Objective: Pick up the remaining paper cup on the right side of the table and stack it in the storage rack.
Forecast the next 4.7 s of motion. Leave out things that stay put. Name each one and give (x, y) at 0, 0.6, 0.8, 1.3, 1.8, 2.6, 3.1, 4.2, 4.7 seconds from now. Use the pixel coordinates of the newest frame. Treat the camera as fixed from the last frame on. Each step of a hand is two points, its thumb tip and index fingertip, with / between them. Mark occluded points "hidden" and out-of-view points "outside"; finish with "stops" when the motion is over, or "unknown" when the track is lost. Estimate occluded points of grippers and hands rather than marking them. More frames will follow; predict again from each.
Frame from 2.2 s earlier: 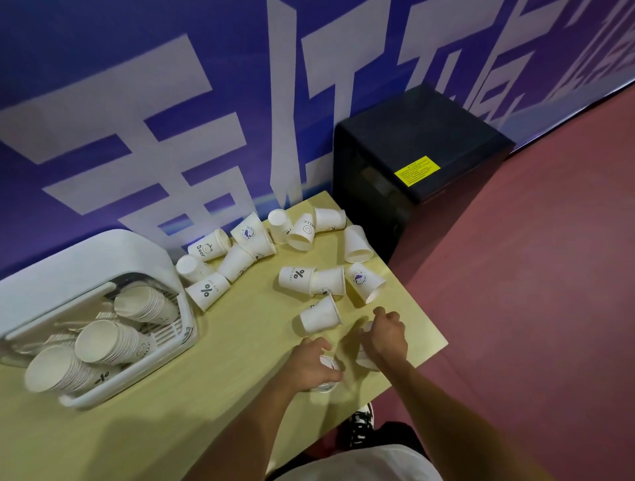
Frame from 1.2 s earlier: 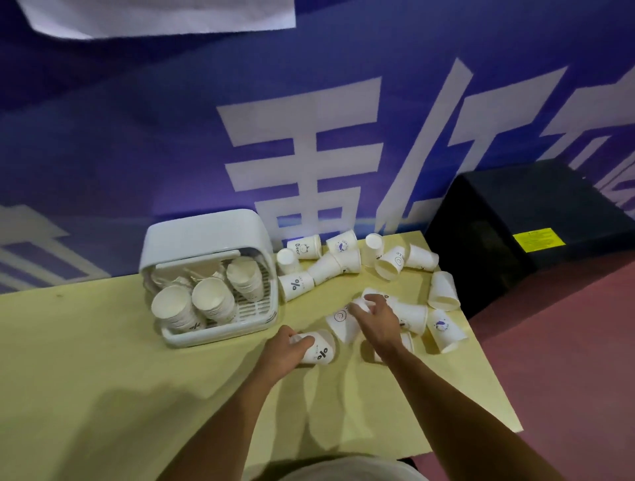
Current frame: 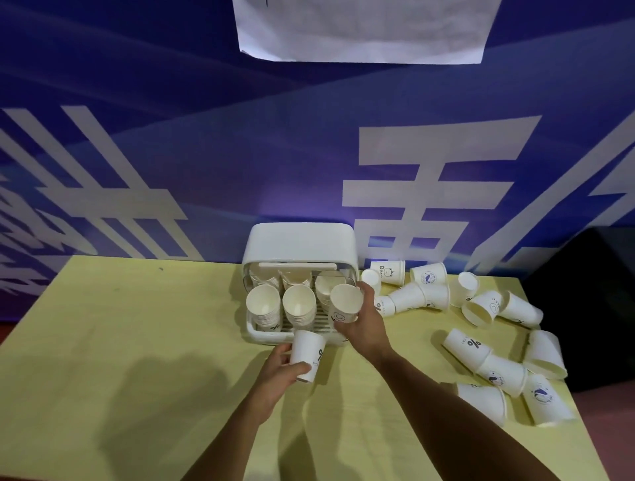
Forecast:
white paper cup with percent sign: (307, 355) (303, 354) (305, 356) (320, 342) (347, 298) (335, 315) stops
white paper cup with smiley face: (345, 303) (332, 307) (332, 313) (333, 315) (333, 315) hidden hidden hidden hidden
white paper cup with black print: (481, 404) (481, 404) (481, 404) (481, 404) (481, 404) (481, 404) (481, 404) (486, 404) (475, 388)
white paper cup with blue logo: (546, 401) (546, 401) (546, 401) (546, 401) (546, 401) (546, 401) (546, 401) (547, 393) (539, 361)
left hand: (310, 368)/(302, 348) (304, 367)/(301, 349) (307, 369)/(300, 355) (327, 356)/(315, 338) (331, 341)/(318, 327) (372, 361)/(362, 347) (466, 397)/(453, 378) (482, 423)/(471, 390) (476, 405)/(460, 382)
right hand: (336, 326)/(355, 286) (331, 324)/(343, 291) (328, 331)/(340, 297) (334, 327)/(342, 323) (337, 311)/(357, 288) (395, 341)/(416, 315) (496, 378)/(510, 369) (538, 405)/(561, 397) (522, 371)/(548, 363)

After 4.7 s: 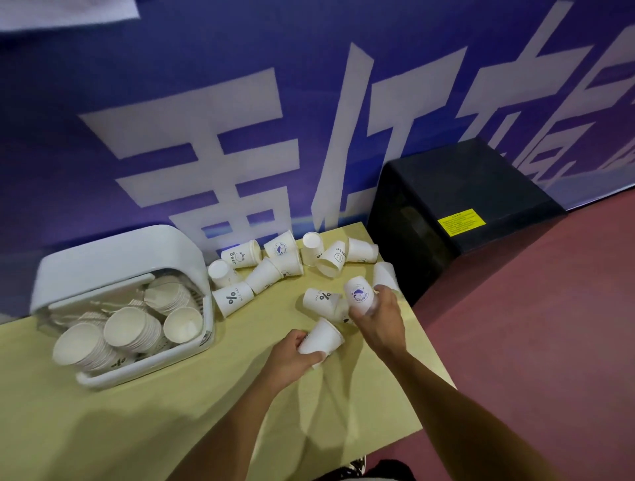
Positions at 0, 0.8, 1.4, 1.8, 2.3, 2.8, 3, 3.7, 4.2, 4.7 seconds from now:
white paper cup with black print: (321, 339) (165, 355) (141, 371) (157, 358) (180, 315) (179, 324) (179, 324) (178, 323) stops
white paper cup with blue logo: (360, 295) (183, 317) (152, 333) (131, 342) (131, 342) hidden hidden hidden hidden hidden
left hand: (324, 354)/(311, 338) (169, 370)/(156, 362) (142, 382)/(131, 375) (161, 370)/(151, 359) (173, 368)/(160, 356) (158, 381)/(146, 373) (154, 382)/(143, 375) (165, 381)/(156, 374) (236, 352)/(227, 345) (313, 324)/(303, 313)
right hand: (352, 309)/(373, 293) (191, 330)/(207, 293) (174, 345)/(180, 302) (148, 341)/(177, 320) (164, 322)/(188, 289) (166, 345)/(180, 308) (168, 344)/(179, 311) (169, 342)/(178, 308) (256, 319)/(269, 291) (338, 315)/(349, 295)

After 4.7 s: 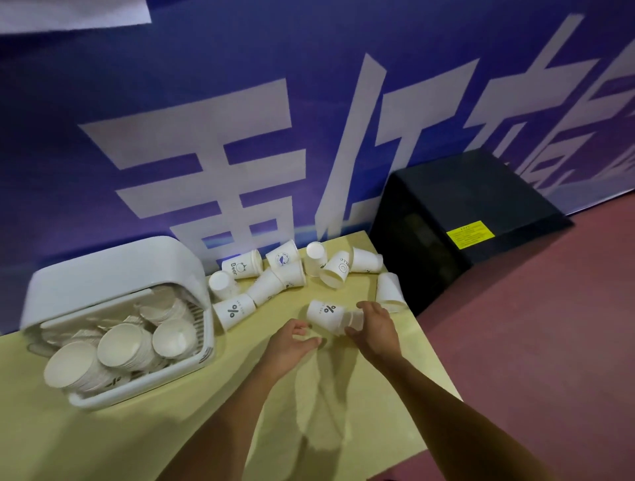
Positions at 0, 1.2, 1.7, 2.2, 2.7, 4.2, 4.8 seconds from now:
white paper cup with blue logo: (351, 320) (357, 314) (278, 309) (168, 337) (165, 340) (156, 347) (156, 347)
white paper cup with percent sign: (325, 315) (321, 326) (257, 341) (194, 382) (179, 394) (214, 354) (181, 317)
left hand: (322, 339)/(310, 327) (325, 341)/(312, 319) (264, 362)/(245, 335) (198, 404)/(181, 379) (176, 420)/(167, 389) (218, 376)/(201, 353) (188, 389)/(171, 371)
right hand: (347, 329)/(358, 308) (353, 323)/(366, 296) (270, 321)/(286, 284) (164, 349)/(173, 303) (162, 357)/(175, 317) (189, 367)/(204, 341) (158, 347)/(170, 299)

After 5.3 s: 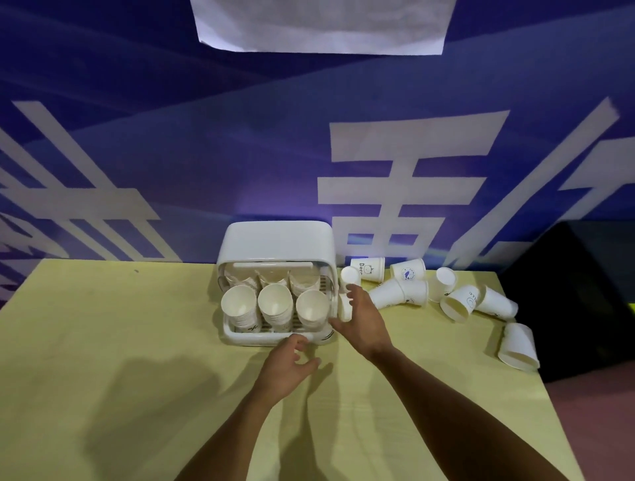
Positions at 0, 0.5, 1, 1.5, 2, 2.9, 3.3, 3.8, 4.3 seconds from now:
white paper cup with percent sign: (345, 306) (345, 306) (345, 306) (362, 304) (362, 310) (366, 339) (343, 345) (311, 362) (318, 346)
white paper cup with blue logo: (386, 294) (386, 294) (386, 294) (386, 293) (387, 297) (379, 296) (346, 288) (315, 300) (313, 306)
left hand: (321, 362)/(310, 343) (381, 340)/(367, 313) (374, 313)/(367, 293) (365, 316)/(370, 293) (360, 320)/(370, 299) (369, 352)/(365, 320) (350, 358)/(340, 325) (319, 366)/(310, 340) (314, 339)/(307, 334)
right hand: (329, 320)/(347, 289) (389, 320)/(402, 298) (383, 314)/(399, 306) (385, 287)/(394, 300) (385, 288)/(396, 302) (378, 291)/(378, 299) (337, 299)/(352, 280) (306, 312)/(325, 283) (335, 328)/(339, 315)

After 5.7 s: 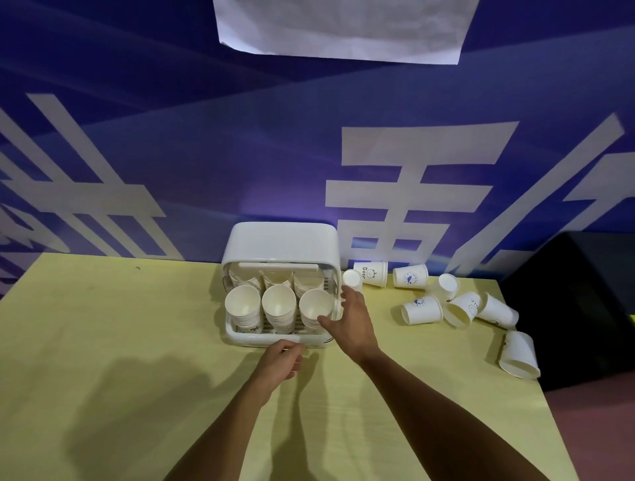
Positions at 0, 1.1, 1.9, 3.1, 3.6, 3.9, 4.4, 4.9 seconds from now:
white paper cup with blue logo: (351, 281) (355, 282) (376, 279) (448, 316) (418, 320) (368, 298) (318, 295) (318, 305)
white paper cup with blue logo: (422, 310) (422, 310) (422, 310) (410, 327) (381, 348) (355, 360) (305, 367) (298, 362)
left hand: (304, 346)/(303, 350) (369, 343)/(362, 338) (383, 336)/(372, 327) (428, 334)/(408, 323) (394, 355)/(382, 348) (364, 369)/(355, 362) (309, 380)/(301, 365) (301, 375)/(293, 360)
right hand: (318, 317)/(340, 287) (357, 295)/(366, 273) (378, 286)/(390, 274) (445, 335)/(450, 319) (408, 332)/(416, 315) (354, 317)/(367, 288) (313, 316)/(328, 286) (320, 315)/(332, 289)

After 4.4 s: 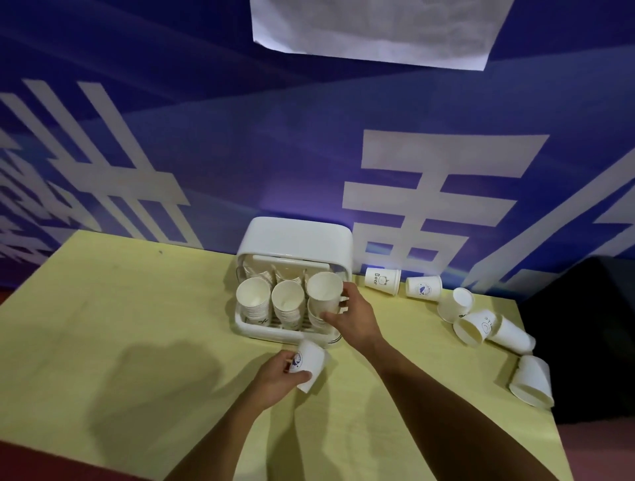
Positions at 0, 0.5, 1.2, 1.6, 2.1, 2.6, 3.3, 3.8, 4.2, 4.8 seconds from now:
white paper cup with blue logo: (307, 365) (300, 359) (320, 328) (333, 292) (321, 303) stops
white paper cup with bear print: (383, 281) (383, 281) (383, 281) (383, 281) (383, 281) (383, 281) (383, 281) (387, 289) (389, 294) (395, 315)
left hand: (308, 377)/(302, 362) (301, 371)/(295, 356) (324, 353)/(314, 330) (318, 359)/(307, 343) (332, 357)/(322, 343) (390, 341)/(385, 320) (387, 293)/(387, 266) (392, 297)/(391, 271) (392, 307)/(391, 278) (401, 329)/(392, 302)
right hand: (318, 314)/(336, 286) (325, 314)/(340, 290) (318, 324)/(328, 306) (323, 306)/(343, 276) (342, 316)/(367, 288) (405, 315)/(427, 297) (410, 291)/(418, 296) (421, 279)/(423, 294) (420, 275)/(422, 293) (422, 283)/(428, 291)

